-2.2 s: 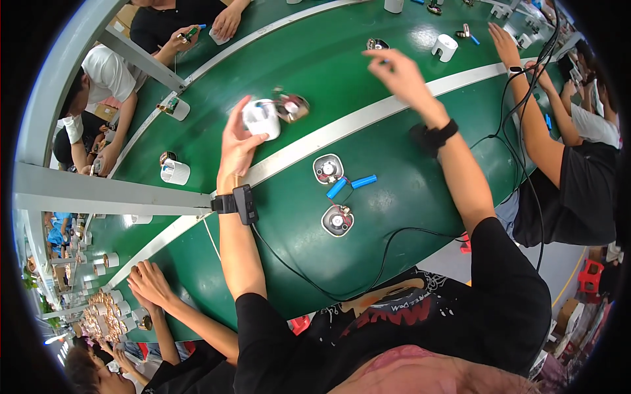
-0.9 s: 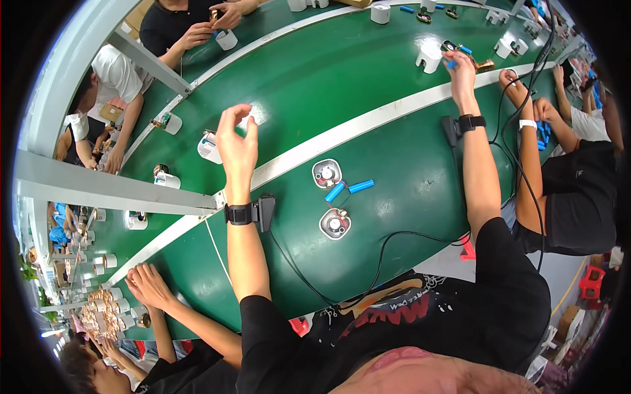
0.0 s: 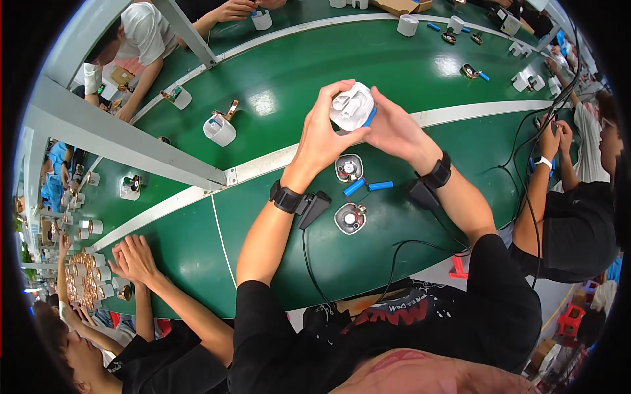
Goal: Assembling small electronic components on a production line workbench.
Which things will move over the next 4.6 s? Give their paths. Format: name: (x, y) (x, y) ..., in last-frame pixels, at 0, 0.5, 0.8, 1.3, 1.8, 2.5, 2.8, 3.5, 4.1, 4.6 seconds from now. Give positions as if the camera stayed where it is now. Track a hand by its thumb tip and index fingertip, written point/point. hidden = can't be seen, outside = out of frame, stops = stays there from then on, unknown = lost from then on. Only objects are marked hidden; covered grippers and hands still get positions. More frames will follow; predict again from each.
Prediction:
white plastic housing: (352, 106) (339, 111) (362, 129) (353, 131) (340, 131) (339, 143) (337, 136) (342, 142) (292, 115) (243, 124)
speaker assembly with blue battery: (460, 73) (429, 68) (437, 77) (382, 139) (382, 159) (369, 176) (352, 167) (367, 184) (326, 114) (255, 109)
left hand: (364, 128)/(344, 82) (344, 128)/(338, 91) (369, 150)/(369, 110) (366, 152)/(366, 112) (349, 154)/(364, 112) (346, 168)/(365, 120) (343, 162)/(357, 111) (344, 163)/(358, 111) (304, 125)/(299, 96) (263, 110)/(232, 91)
right hand: (374, 89)/(352, 90) (395, 86)/(381, 78) (390, 96)/(381, 87) (385, 111)/(389, 99) (387, 131)/(397, 124) (375, 150)/(382, 140) (374, 145)/(365, 130) (365, 152)/(358, 130) (378, 142)/(369, 117) (381, 186)/(379, 177)

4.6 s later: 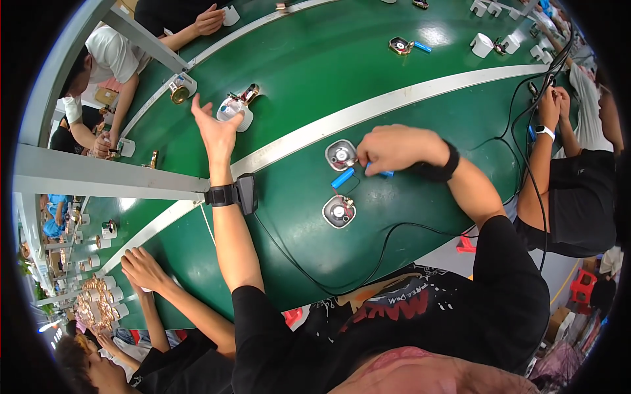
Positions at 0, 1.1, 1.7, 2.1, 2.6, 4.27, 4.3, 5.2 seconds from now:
speaker assembly with blue battery: (400, 45) (386, 50) (387, 56) (404, 60) (411, 59) (454, 64) (461, 62) (365, 81)
white plastic housing: (481, 45) (481, 45) (481, 45) (481, 45) (481, 45) (441, 50) (440, 49) (307, 97)
left hand: (237, 109)/(203, 95) (354, 165)/(365, 134) (320, 110)/(328, 107) (296, 109)/(290, 111) (294, 116)/(288, 117) (281, 125)/(279, 124) (281, 125)/(278, 124) (336, 118)/(318, 89)
right hand: (369, 172)/(366, 162) (404, 58)/(402, 47) (409, 67)/(407, 59) (426, 55)/(422, 54) (439, 55)/(430, 57) (438, 56)/(435, 55) (443, 53)/(440, 52) (349, 92)/(348, 91)

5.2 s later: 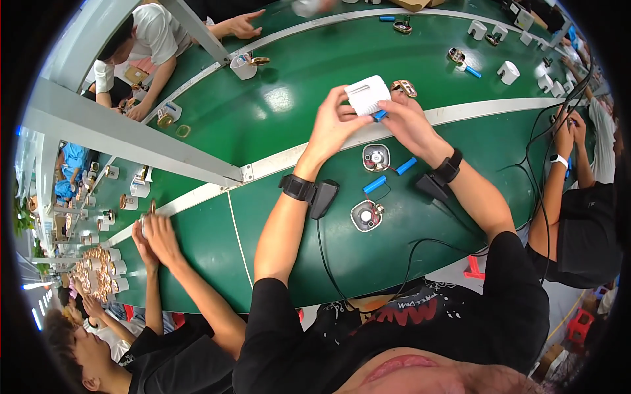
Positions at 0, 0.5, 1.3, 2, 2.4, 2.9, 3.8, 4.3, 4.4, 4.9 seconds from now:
speaker assembly with blue battery: (404, 90) (422, 89) (433, 94) (380, 104) (386, 98) (295, 91) (273, 97) (259, 102) stops
white plastic housing: (368, 96) (349, 101) (371, 121) (368, 125) (370, 125) (286, 105) (264, 111) (251, 115) stops
speaker assembly with blue battery: (456, 56) (456, 56) (456, 56) (456, 56) (456, 56) (456, 56) (430, 71) (469, 71) (467, 61) (463, 52)
white plastic housing: (508, 72) (508, 72) (508, 72) (508, 72) (508, 72) (508, 72) (508, 72) (488, 77) (484, 78) (466, 72)
left hand: (369, 121)/(354, 90) (357, 116)/(344, 83) (375, 143)/(376, 97) (370, 147)/(374, 102) (369, 146)/(371, 105) (295, 111)/(277, 95) (273, 111)/(242, 106) (261, 108)/(232, 113) stops
right hand: (383, 98)/(382, 97) (408, 86)/(405, 87) (396, 107)/(399, 96) (384, 121)/(380, 108) (381, 113)/(370, 106) (440, 74)/(441, 61) (432, 84)/(434, 80) (460, 62)/(462, 59) (466, 61)/(467, 57) (468, 66)/(466, 66)

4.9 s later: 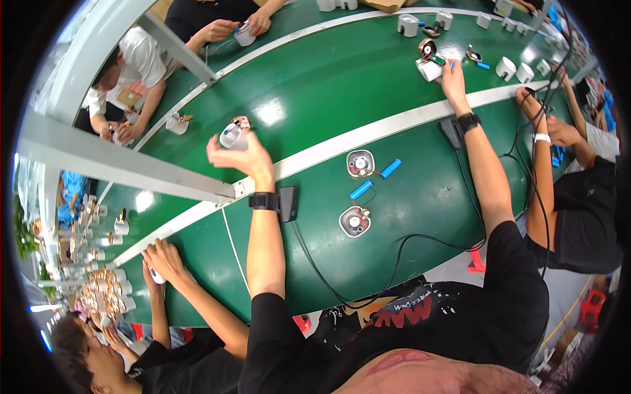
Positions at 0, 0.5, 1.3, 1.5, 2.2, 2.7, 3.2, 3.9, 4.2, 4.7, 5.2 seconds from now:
speaker assembly with blue battery: (428, 48) (350, 102) (364, 91) (362, 94) (356, 106) (355, 104) (356, 104) (352, 99) (276, 97) (243, 116) (237, 118)
white plastic housing: (429, 68) (327, 121) (336, 135) (338, 139) (342, 140) (339, 139) (339, 138) (330, 128) (275, 120) (248, 130) (246, 130)
speaker assembly with blue battery: (473, 55) (473, 55) (473, 55) (473, 55) (473, 55) (473, 55) (473, 55) (473, 55) (473, 55) (423, 64) (497, 64)
left hand: (244, 128)/(217, 137) (358, 131)/(326, 108) (349, 152)/(342, 119) (349, 155)/(345, 120) (347, 158)/(345, 122) (345, 156)/(341, 121) (345, 155)/(339, 121) (335, 146)/(326, 115) (285, 130)/(267, 113) (258, 134)/(237, 127) (257, 134)/(233, 129)
right hand: (443, 61)/(442, 61) (364, 101)/(348, 103) (361, 109)/(354, 99) (360, 113)/(354, 103) (361, 128)/(359, 122) (357, 135)/(349, 123) (354, 134)/(340, 122) (352, 137)/(338, 121) (399, 84)/(394, 75) (424, 78)/(429, 69) (478, 53)/(483, 59)

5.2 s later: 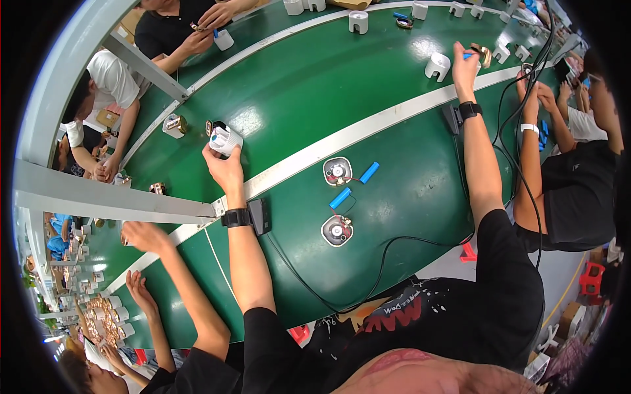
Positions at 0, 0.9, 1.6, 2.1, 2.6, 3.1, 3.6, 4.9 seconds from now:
speaker assembly with blue battery: (215, 129) (191, 144) stops
white plastic housing: (225, 141) (206, 154) stops
speaker assembly with blue battery: (480, 54) (328, 87) (353, 85) (329, 100) (320, 107) (318, 111) (322, 112) (335, 96)
white plastic housing: (438, 66) (306, 119) (299, 136) (306, 133) (308, 135) (305, 134) (311, 138) (302, 140)
left hand: (236, 145)/(212, 141) (330, 136)/(301, 108) (317, 146)/(290, 120) (320, 150)/(297, 118) (321, 155)/(303, 120) (317, 154)/(298, 116) (321, 157)/(306, 119) (315, 154)/(296, 125)
right hand: (460, 44)/(464, 49) (304, 113)/(319, 99) (370, 79)/(364, 80) (355, 95)/(348, 94) (346, 112)/(339, 103) (343, 114)/(337, 108) (345, 109)/(343, 108) (334, 112)/(331, 105)

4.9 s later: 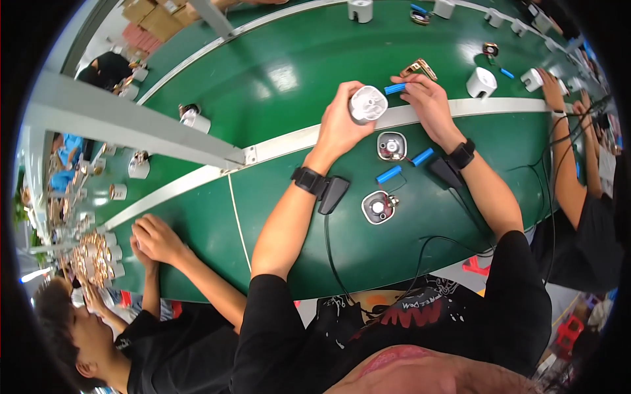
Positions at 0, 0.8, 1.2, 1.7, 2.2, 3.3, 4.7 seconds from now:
speaker assembly with blue battery: (419, 71) (393, 123) (391, 123) (384, 130) (375, 132) (271, 106) (271, 106)
white plastic housing: (368, 104) (363, 101) (363, 101) (371, 106) (370, 105) (263, 92) (263, 92)
white plastic housing: (481, 83) (481, 83) (481, 83) (481, 83) (481, 83) (481, 83) (396, 106)
speaker assembly with blue battery: (490, 50) (490, 50) (490, 50) (490, 50) (490, 50) (490, 50) (446, 66)
left hand: (377, 122)/(364, 87) (370, 115)/(356, 87) (369, 113)/(355, 85) (375, 117)/(366, 88) (378, 119)/(367, 87) (265, 117)/(247, 86) (387, 122)/(384, 85)
right hand: (406, 86)/(403, 78) (401, 110)/(397, 103) (398, 114)/(399, 108) (395, 119)/(390, 112) (393, 106)/(389, 87) (466, 80)/(468, 64) (412, 78)/(410, 68)

